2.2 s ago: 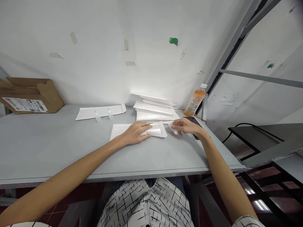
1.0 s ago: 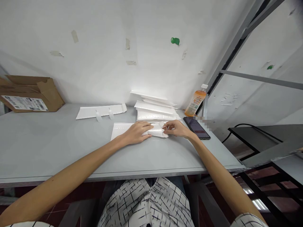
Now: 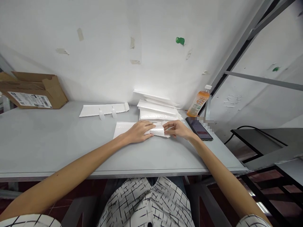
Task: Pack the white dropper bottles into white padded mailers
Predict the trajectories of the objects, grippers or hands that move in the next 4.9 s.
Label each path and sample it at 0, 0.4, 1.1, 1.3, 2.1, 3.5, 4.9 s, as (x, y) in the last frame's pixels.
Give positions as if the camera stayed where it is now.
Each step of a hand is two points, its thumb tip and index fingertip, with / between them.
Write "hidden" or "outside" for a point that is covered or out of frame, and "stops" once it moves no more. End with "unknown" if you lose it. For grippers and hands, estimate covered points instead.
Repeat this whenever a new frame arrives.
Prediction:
white padded mailer: (142, 131) (142, 131) (142, 130) (142, 131) (146, 127) (169, 113) (159, 107)
left hand: (154, 135)/(157, 128) (154, 135)/(157, 128) (153, 135)/(157, 129) (154, 136)/(157, 130) (156, 135)/(159, 122) (149, 128)/(154, 113) (139, 111)/(141, 103)
right hand: (164, 134)/(163, 130) (164, 133)/(161, 132) (163, 132)/(162, 132) (166, 133)/(167, 133) (168, 124)/(169, 126) (179, 115)/(172, 119) (170, 106)/(164, 116)

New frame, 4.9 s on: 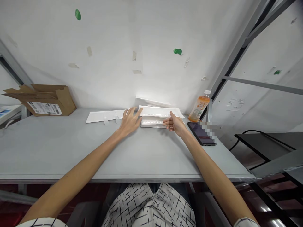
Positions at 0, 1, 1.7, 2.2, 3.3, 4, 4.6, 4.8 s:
white padded mailer: (107, 116) (110, 115) (114, 116) (113, 115) (117, 135) (131, 139) stops
white dropper bottle: (106, 120) (106, 120) (106, 121) (110, 124) (165, 123) stops
white dropper bottle: (117, 119) (117, 119) (122, 126) (125, 130) (175, 135) hidden hidden hidden
left hand: (141, 117)/(143, 109) (97, 120)/(98, 115) (105, 121)/(105, 120) (108, 116)/(109, 114) (132, 133)/(131, 131) (148, 150)/(149, 135) (148, 145)/(153, 134) (148, 145)/(153, 134)
right hand: (170, 111)/(165, 121) (158, 117)/(158, 128) (94, 115)/(105, 110) (108, 116)/(112, 122) (167, 113)/(172, 124) stops

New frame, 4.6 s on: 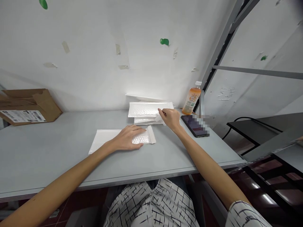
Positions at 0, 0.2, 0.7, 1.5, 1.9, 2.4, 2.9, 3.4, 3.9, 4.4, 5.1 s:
white dropper bottle: (158, 118) (158, 118) (157, 119) (149, 130) (149, 129) hidden hidden hidden hidden hidden hidden
white dropper bottle: hidden hidden (173, 131) (173, 131) (173, 131) (173, 131) (173, 131) (173, 131) (175, 133) (150, 129) (152, 125)
left hand: (143, 144)/(147, 132) (142, 143)/(147, 132) (140, 137)/(145, 127) (139, 136)/(145, 126) (140, 137)/(145, 128) (140, 136)/(145, 128) (140, 136)/(145, 128) (140, 136)/(144, 128) (138, 141)/(143, 130) (137, 137)/(144, 127) (138, 135)/(143, 126)
right hand: (160, 109)/(165, 118) (160, 109)/(165, 118) (156, 110)/(160, 117) (150, 131)/(149, 129) (149, 131)/(150, 128) (150, 126)/(152, 130) (147, 125)/(149, 129) (156, 114)/(156, 120) (172, 133)/(172, 128) (148, 130)/(149, 130) (154, 125)/(153, 125)

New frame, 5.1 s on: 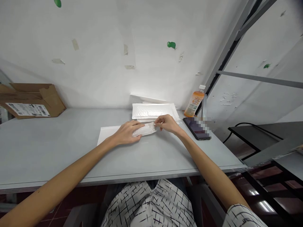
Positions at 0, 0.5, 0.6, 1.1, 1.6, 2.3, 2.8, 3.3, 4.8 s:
white padded mailer: (127, 134) (127, 133) (127, 133) (127, 134) (128, 131) (137, 122) (145, 111) (152, 110) (155, 106)
left hand: (140, 134)/(146, 126) (141, 136)/(146, 127) (141, 136)/(146, 127) (141, 136)/(146, 127) (141, 133)/(146, 124) (134, 130)/(141, 117) (143, 111)/(146, 108) (158, 112)/(157, 107) (139, 127)/(133, 135)
right hand: (157, 125)/(156, 125) (152, 126)/(152, 127) (152, 125)/(153, 128) (148, 127)/(147, 129) (153, 125)/(157, 129) (158, 114)/(161, 118) (174, 106)/(174, 112) (168, 112)/(172, 110) (147, 128)/(151, 134)

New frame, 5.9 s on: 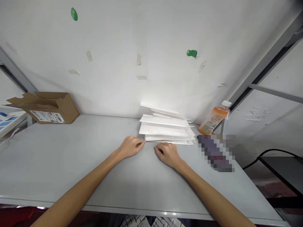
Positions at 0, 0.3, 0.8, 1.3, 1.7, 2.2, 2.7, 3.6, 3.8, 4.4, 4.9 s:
white padded mailer: (166, 121) (166, 121) (166, 121) (166, 121) (166, 121) (166, 121) (166, 121) (164, 121) (163, 120) (164, 118) (141, 123)
left hand: (144, 141)/(135, 149) (139, 136)/(131, 145) (139, 138)/(131, 146) (141, 140)/(133, 146) (141, 141)/(133, 145) (141, 142)/(134, 145) (141, 142)/(134, 146) (139, 122)/(140, 120) (158, 126)/(158, 118) (155, 121)/(161, 119) (126, 128)/(135, 122)
right hand: (156, 147)/(161, 155) (157, 148)/(161, 155) (156, 145)/(160, 153) (157, 147)/(162, 154) (158, 147)/(165, 153) (159, 147)/(167, 153) (160, 147)/(166, 154) (160, 148)/(166, 154) (160, 147)/(165, 153) (161, 147)/(165, 153) (161, 144)/(162, 148)

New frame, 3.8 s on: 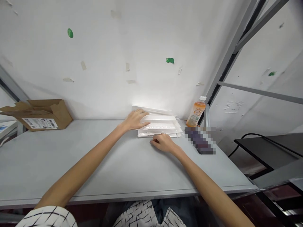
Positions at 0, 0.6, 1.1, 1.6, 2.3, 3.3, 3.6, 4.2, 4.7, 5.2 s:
white padded mailer: (159, 127) (159, 127) (159, 127) (153, 127) (156, 122) stops
white padded mailer: (154, 118) (154, 116) (134, 121) (130, 119) (128, 117) (140, 129) (134, 136) (126, 127) (128, 120) (123, 119)
left hand: (148, 122)/(149, 115) (146, 118)/(151, 116) (120, 125)/(127, 119) (120, 124)/(124, 120) (119, 122)/(123, 118) (125, 132)/(135, 126) (137, 143)/(140, 126) (130, 132)/(138, 127) (135, 129)/(137, 127) (130, 127)/(135, 124)
right hand: (153, 141)/(157, 146) (153, 141)/(157, 146) (153, 138)/(154, 142) (152, 139)/(156, 139) (154, 127)/(154, 124) (160, 121)/(156, 123) (153, 127)/(149, 127) (152, 135)/(150, 134) (153, 133)/(154, 136) (152, 134)/(154, 139)

